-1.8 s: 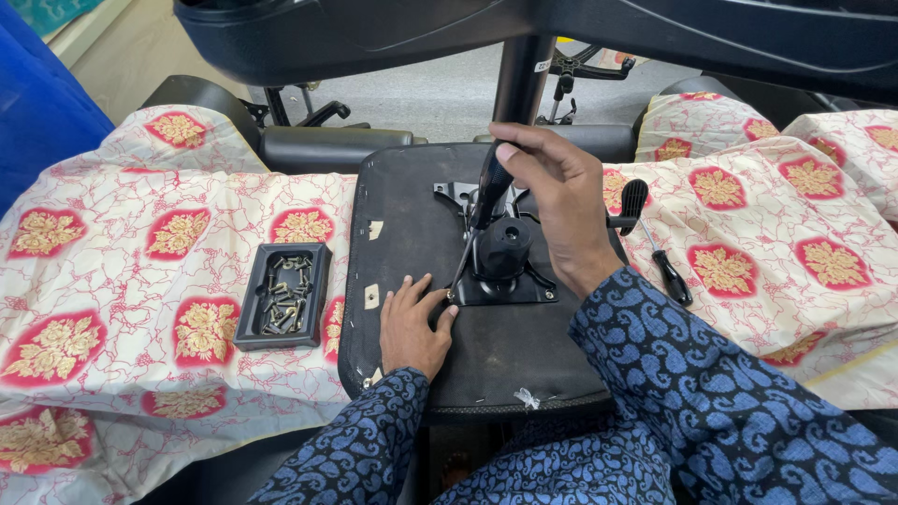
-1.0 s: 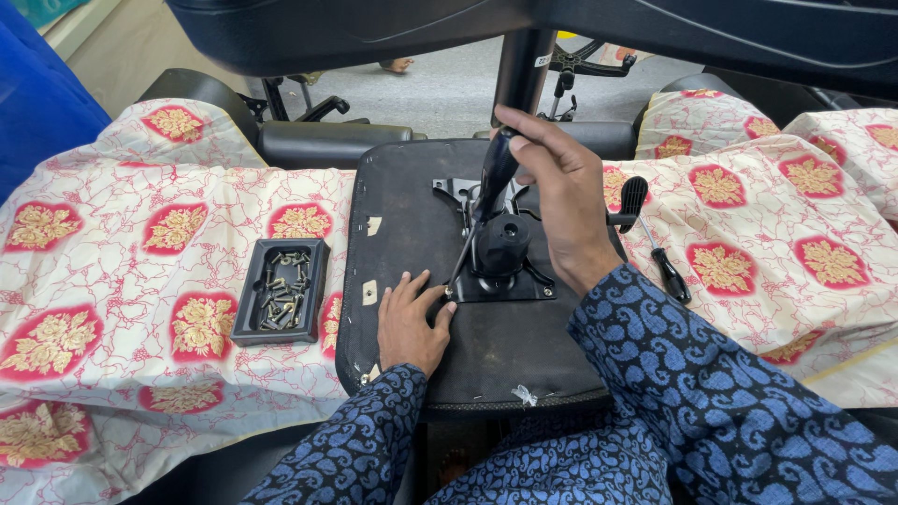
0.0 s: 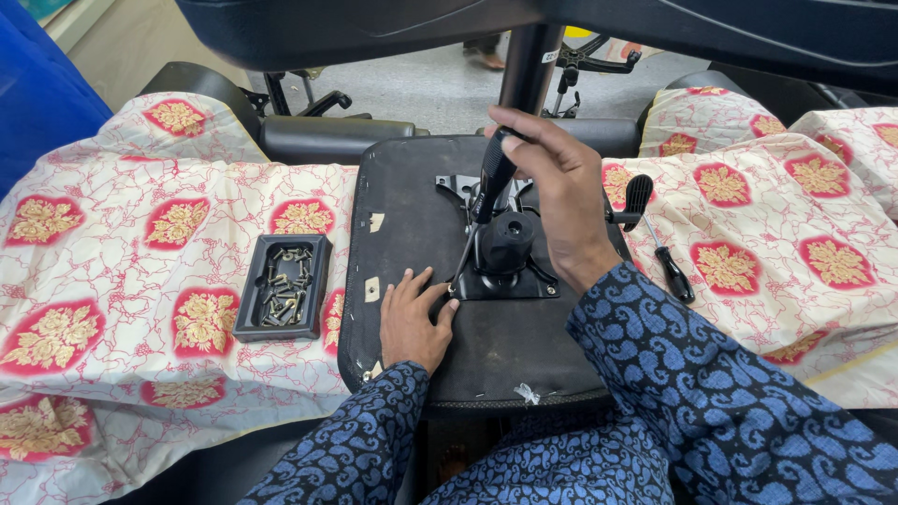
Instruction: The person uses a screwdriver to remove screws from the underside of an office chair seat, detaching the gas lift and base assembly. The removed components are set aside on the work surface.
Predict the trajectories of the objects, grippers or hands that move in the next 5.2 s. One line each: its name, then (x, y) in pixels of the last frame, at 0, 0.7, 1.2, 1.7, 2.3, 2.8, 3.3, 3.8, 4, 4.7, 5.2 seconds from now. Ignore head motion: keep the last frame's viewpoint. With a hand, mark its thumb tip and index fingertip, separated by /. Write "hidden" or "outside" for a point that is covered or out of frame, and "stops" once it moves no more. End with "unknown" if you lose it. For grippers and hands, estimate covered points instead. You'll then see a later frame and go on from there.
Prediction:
large black-handled screwdriver: (483, 209) (484, 214) (485, 220) (486, 219) (487, 217) (493, 218) (560, 202) (724, 238) (676, 271) (647, 281) (647, 281)
right hand: (507, 145)/(491, 111) (517, 147)/(506, 117) (527, 153)/(504, 127) (514, 148)/(501, 120) (497, 153)/(493, 123) (497, 164)/(502, 130) (634, 155)/(642, 134) (701, 315)/(706, 319) (700, 294)/(693, 294) (566, 237)/(571, 224) (438, 291)/(446, 285)

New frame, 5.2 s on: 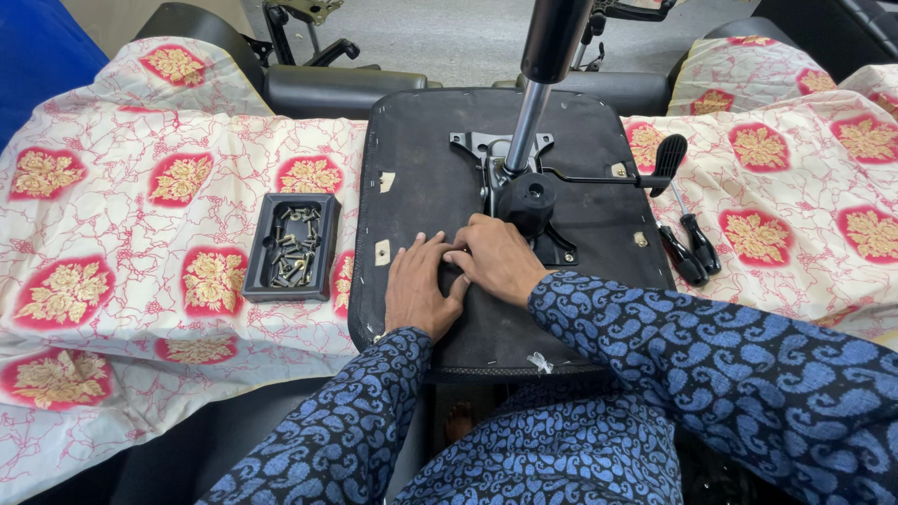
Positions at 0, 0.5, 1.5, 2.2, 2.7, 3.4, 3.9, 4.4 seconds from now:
left hand: (464, 282)/(451, 248) (463, 281)/(447, 243) (465, 280)/(446, 241) (463, 281)/(444, 239) (465, 282)/(446, 242) (453, 260)/(445, 252) (292, 236)/(296, 248) (353, 242)/(353, 255)
right hand: (450, 255)/(459, 249) (457, 259)/(460, 251) (458, 259)/(455, 250) (458, 263)/(450, 252) (455, 257)/(457, 249) (462, 253)/(460, 244) (465, 266)/(458, 275) (509, 272)/(496, 281)

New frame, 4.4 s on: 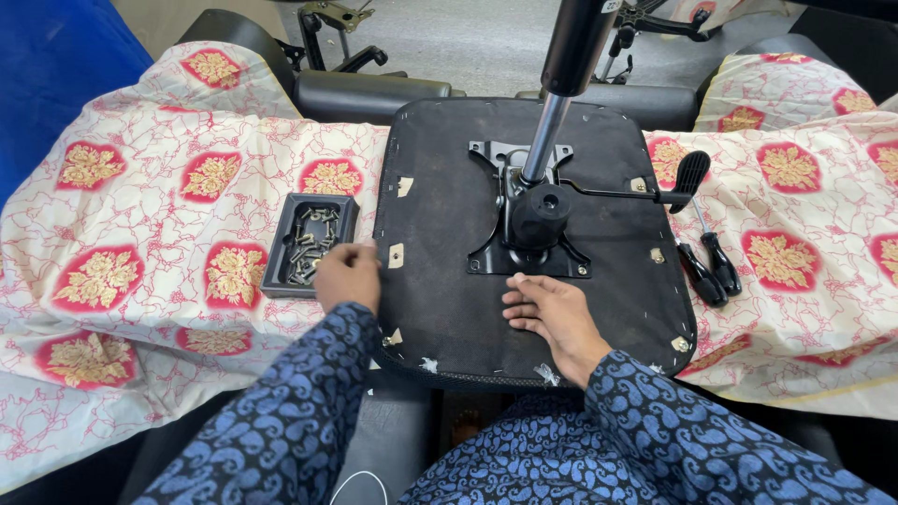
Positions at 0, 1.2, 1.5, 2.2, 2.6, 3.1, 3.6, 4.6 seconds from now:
thin black-handled screwdriver: (711, 243) (721, 228) (767, 231) (681, 230) (657, 222) (650, 213) stops
left hand: (368, 242)/(368, 255) (599, 322)/(595, 293) (602, 323)/(594, 273) (593, 331)/(581, 261) stops
right hand: (520, 278)/(507, 287) (719, 264)/(737, 278) (804, 238)/(807, 258) (718, 194)/(739, 183) (670, 194)/(694, 175) (674, 191)/(673, 159) (667, 181)/(668, 153) (683, 160)/(673, 148)

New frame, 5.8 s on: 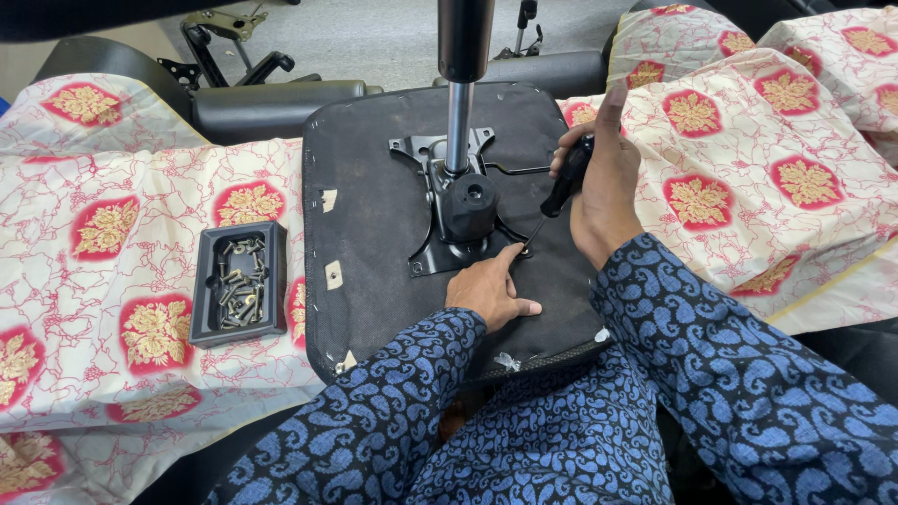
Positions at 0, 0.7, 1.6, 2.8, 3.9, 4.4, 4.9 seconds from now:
right hand: (621, 95)/(573, 146) (624, 103)/(575, 151) (585, 95)/(570, 144) (592, 89)/(573, 136) (626, 94)/(574, 141) (616, 102)/(573, 147) (599, 102)/(572, 146)

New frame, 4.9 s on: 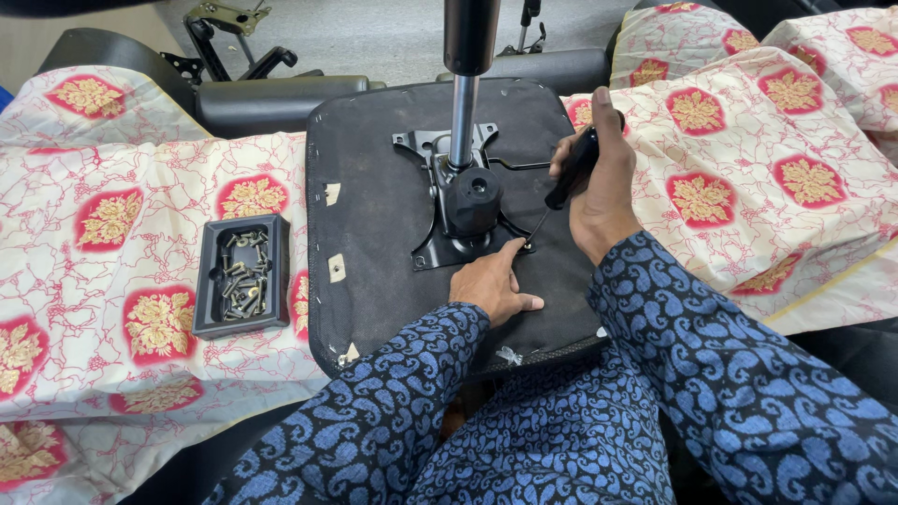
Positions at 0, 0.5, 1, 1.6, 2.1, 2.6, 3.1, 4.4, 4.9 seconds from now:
right hand: (609, 96)/(580, 141) (612, 91)/(582, 138) (654, 93)/(593, 138) (669, 104)/(591, 142) (634, 119)/(584, 150) (636, 97)/(595, 147) (647, 98)/(593, 140) (655, 99)/(590, 144) (624, 89)/(582, 140)

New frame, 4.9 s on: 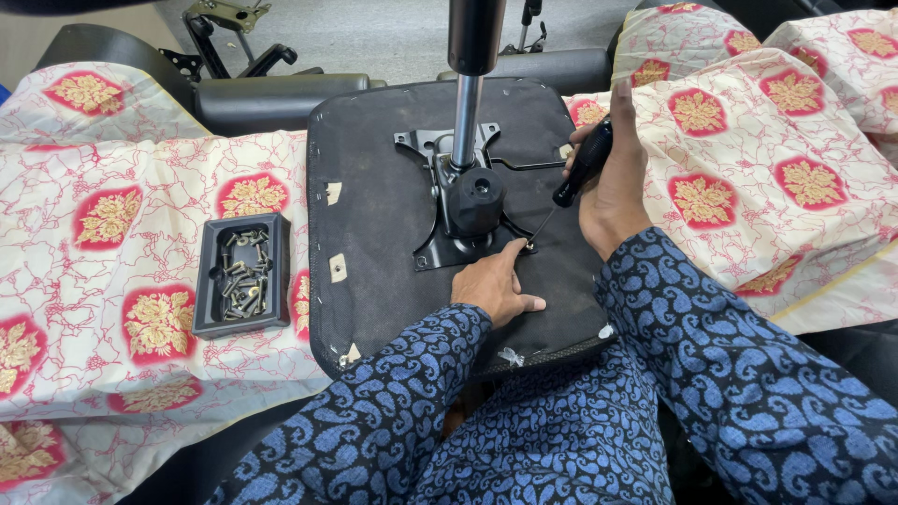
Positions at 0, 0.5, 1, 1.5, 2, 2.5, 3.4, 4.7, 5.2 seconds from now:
right hand: (629, 89)/(586, 140) (635, 94)/(600, 132) (652, 91)/(601, 139) (667, 88)/(600, 139) (655, 84)/(614, 134) (640, 94)/(605, 141) (642, 81)/(612, 129) (626, 73)/(607, 127) (623, 72)/(597, 128)

